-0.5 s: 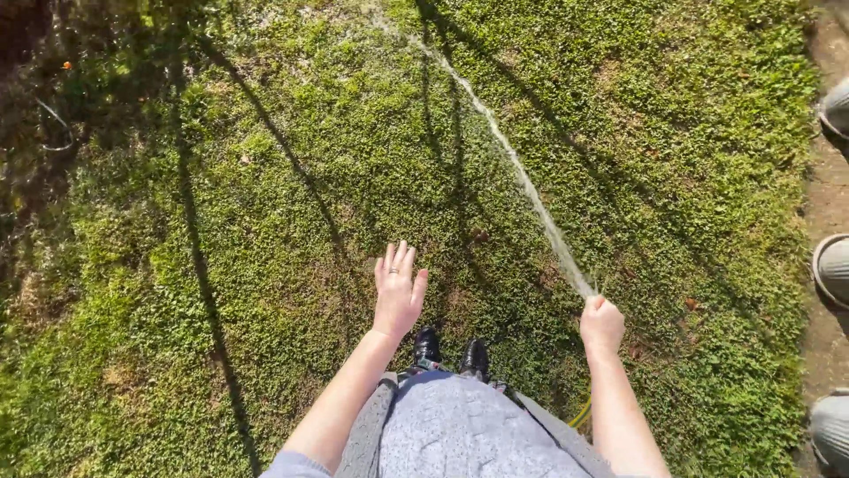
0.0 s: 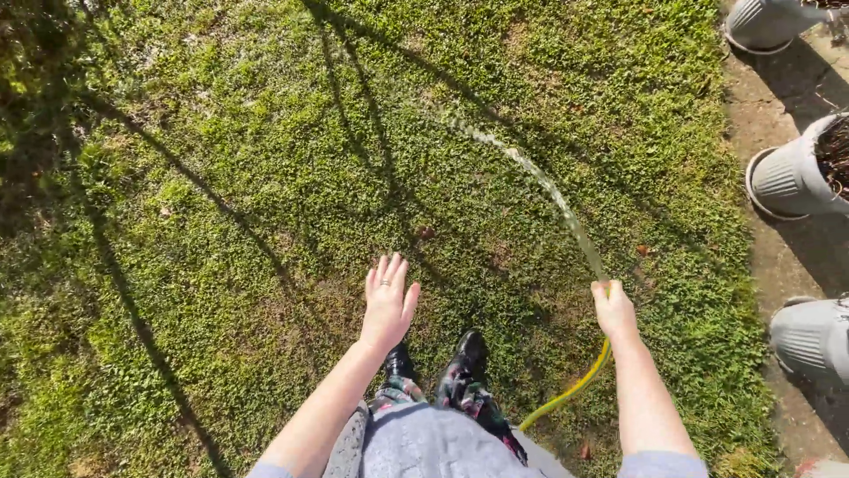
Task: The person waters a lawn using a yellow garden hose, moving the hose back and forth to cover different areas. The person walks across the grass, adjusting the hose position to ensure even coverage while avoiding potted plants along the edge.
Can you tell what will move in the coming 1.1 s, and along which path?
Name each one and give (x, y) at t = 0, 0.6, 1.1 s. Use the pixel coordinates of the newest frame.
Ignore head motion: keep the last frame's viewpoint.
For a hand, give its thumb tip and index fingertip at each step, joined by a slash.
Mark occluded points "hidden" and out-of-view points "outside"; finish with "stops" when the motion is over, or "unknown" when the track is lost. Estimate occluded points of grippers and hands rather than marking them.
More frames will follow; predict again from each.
yellow garden hose: (578, 386) (606, 393) (606, 393)
left hand: (419, 287)/(407, 264) (493, 267)/(475, 252) (464, 283)/(434, 264)
right hand: (593, 281)/(601, 290) (649, 288)/(644, 290) (577, 343)/(595, 333)

